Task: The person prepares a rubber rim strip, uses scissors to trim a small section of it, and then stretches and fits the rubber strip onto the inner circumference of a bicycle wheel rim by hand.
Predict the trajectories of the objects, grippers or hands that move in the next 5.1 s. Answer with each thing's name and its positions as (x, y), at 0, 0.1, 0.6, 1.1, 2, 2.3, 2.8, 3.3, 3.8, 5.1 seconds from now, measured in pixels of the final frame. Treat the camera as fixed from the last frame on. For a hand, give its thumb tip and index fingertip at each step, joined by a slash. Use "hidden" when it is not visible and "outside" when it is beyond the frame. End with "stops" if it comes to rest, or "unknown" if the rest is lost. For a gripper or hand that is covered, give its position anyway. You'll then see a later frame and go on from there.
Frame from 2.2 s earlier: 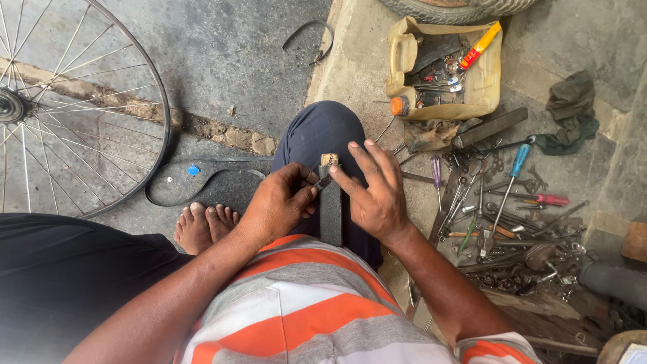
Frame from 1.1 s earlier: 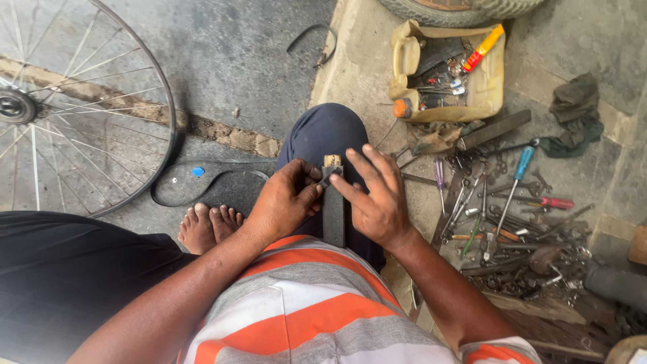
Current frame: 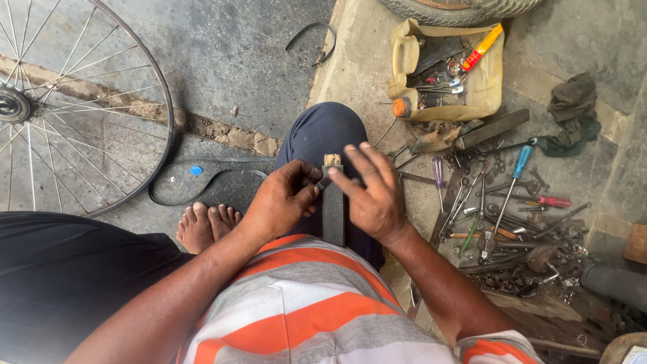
black rubber rim strip: (323, 182) (325, 180) (325, 178) (325, 177) (321, 184) (319, 186) (322, 182) (318, 186) (323, 182) (306, 167)
left hand: (316, 188)/(317, 177) (317, 188)/(318, 176) (317, 188)/(318, 177) (317, 188)/(317, 178) (316, 188)/(317, 178) (316, 189)/(316, 179) (315, 190)/(317, 179) (314, 190)/(316, 180) (314, 191)/(316, 178) (298, 173)/(299, 170)
right hand: (354, 178)/(332, 170) (352, 183)/(331, 176) (348, 184)/(325, 179) (350, 185)/(326, 179) (353, 179)/(327, 171) (352, 180)/(324, 172) (356, 177)/(332, 169) (350, 183)/(320, 176) (361, 162)/(335, 153) (349, 177)/(329, 162)

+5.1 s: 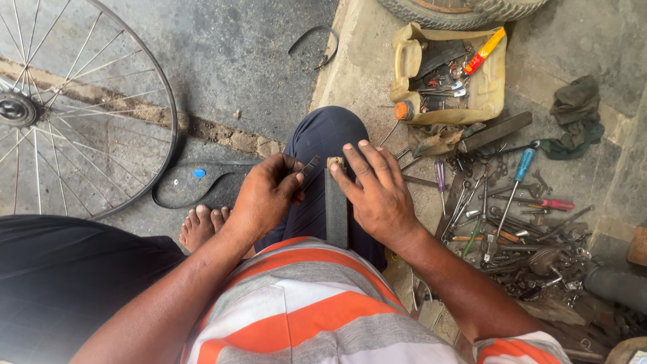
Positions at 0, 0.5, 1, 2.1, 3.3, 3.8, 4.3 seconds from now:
black rubber rim strip: (308, 169) (308, 168) (299, 161) (234, 118) (230, 90) (200, 80) (197, 75)
wooden sanding block with dark sandpaper: (337, 204) (337, 204) (338, 192) (422, 210) stops
left hand: (301, 175)/(302, 171) (299, 174)/(300, 172) (294, 168)/(296, 165) (223, 111)/(220, 105) (223, 102)/(224, 97) (200, 88)/(198, 82) (167, 70)/(161, 64)
right hand: (351, 179)/(332, 164) (357, 188)/(336, 175) (321, 220)/(354, 164) (435, 145)/(441, 139) (397, 106)/(406, 117) (235, 175)/(218, 150) (223, 213)/(204, 161)

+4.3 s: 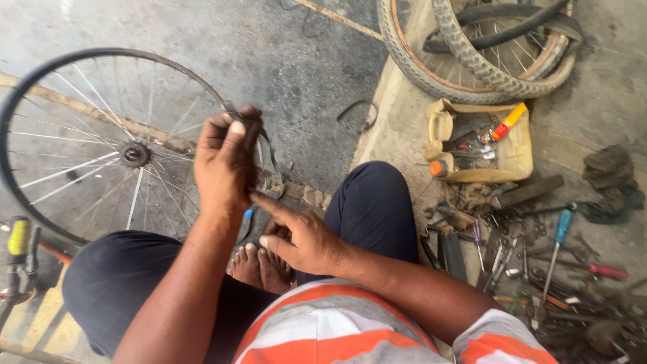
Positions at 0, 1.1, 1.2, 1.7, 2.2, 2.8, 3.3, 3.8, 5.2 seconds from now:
black rubber rim strip: (261, 131) (247, 118) (261, 129) (238, 112) (248, 117) (272, 133) (282, 141) (262, 128) (245, 127)
left hand: (241, 128)/(238, 124) (252, 131)/(247, 124) (256, 133)/(253, 127) (238, 121)/(235, 118) (247, 125)/(246, 121) (270, 139)/(271, 136) (281, 147)/(280, 142) (260, 137)/(258, 133) (244, 134)/(242, 130)
right hand: (268, 239)/(257, 195) (270, 214)/(261, 180) (272, 202)/(266, 175) (291, 196)/(276, 183) (319, 177)/(316, 167) (299, 201)/(320, 206) (293, 204)/(292, 180) (274, 263)/(247, 237) (270, 270)/(247, 249)

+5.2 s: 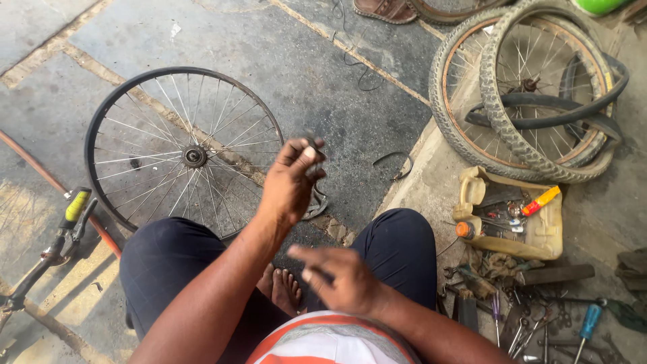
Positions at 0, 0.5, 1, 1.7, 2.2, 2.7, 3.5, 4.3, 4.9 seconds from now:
black rubber rim strip: (313, 147) (319, 148) (349, 175) (347, 172) (349, 174) stops
left hand: (311, 152)/(310, 149) (315, 153)/(314, 150) (342, 180)/(342, 180) (340, 179)/(339, 179) (343, 181)/(341, 180) stops
right hand: (305, 275)/(293, 250) (314, 268)/(307, 255) (382, 199)/(379, 214) (359, 219)/(362, 223) (364, 214)/(372, 213) (372, 209)/(383, 208) (364, 218)/(362, 215) (360, 225)/(354, 220) (366, 219)/(381, 230)

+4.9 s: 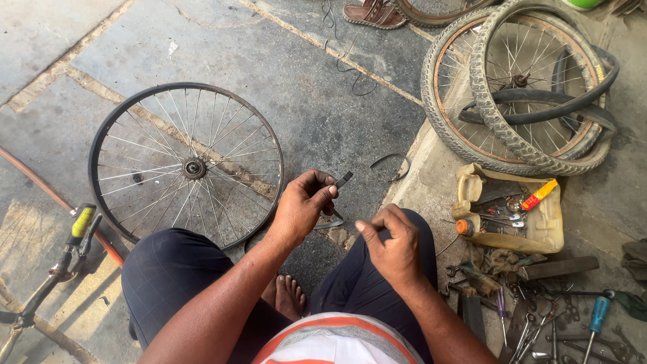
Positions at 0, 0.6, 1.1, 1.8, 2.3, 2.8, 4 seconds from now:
black rubber rim strip: (343, 181) (360, 199) (371, 215) (284, 285) outside outside outside
left hand: (336, 187)/(334, 187) (353, 203)/(352, 197) (360, 222)/(356, 216) outside outside outside outside
right hand: (360, 221)/(375, 231) (373, 207)/(371, 187) (370, 223)/(364, 210) outside outside outside/(374, 362) outside

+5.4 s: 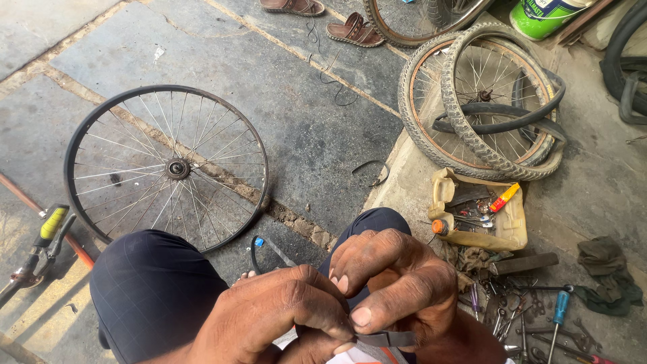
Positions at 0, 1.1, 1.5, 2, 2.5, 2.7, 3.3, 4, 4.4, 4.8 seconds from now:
black rubber rim strip: (376, 339) (364, 306) (348, 255) (321, 208) (306, 190) (305, 190) (305, 191) (315, 190) (307, 190) (307, 192)
left hand: (343, 340)/(326, 337) (340, 312)/(329, 301) (326, 261)/(317, 252) (298, 202)/(299, 197) (296, 194)/(304, 193) (296, 194)/(305, 191) (297, 197)/(305, 194) (296, 194)/(306, 191) (298, 195)/(309, 192) (300, 196)/(310, 194)
right hand: (377, 346)/(367, 323) (366, 310)/(354, 292) (343, 258)/(335, 242) (339, 203)/(334, 194) (314, 191)/(317, 185) (313, 191)/(316, 185) (313, 192)/(316, 188) (321, 185)/(323, 181) (314, 191)/(317, 188) (314, 192)/(318, 190)

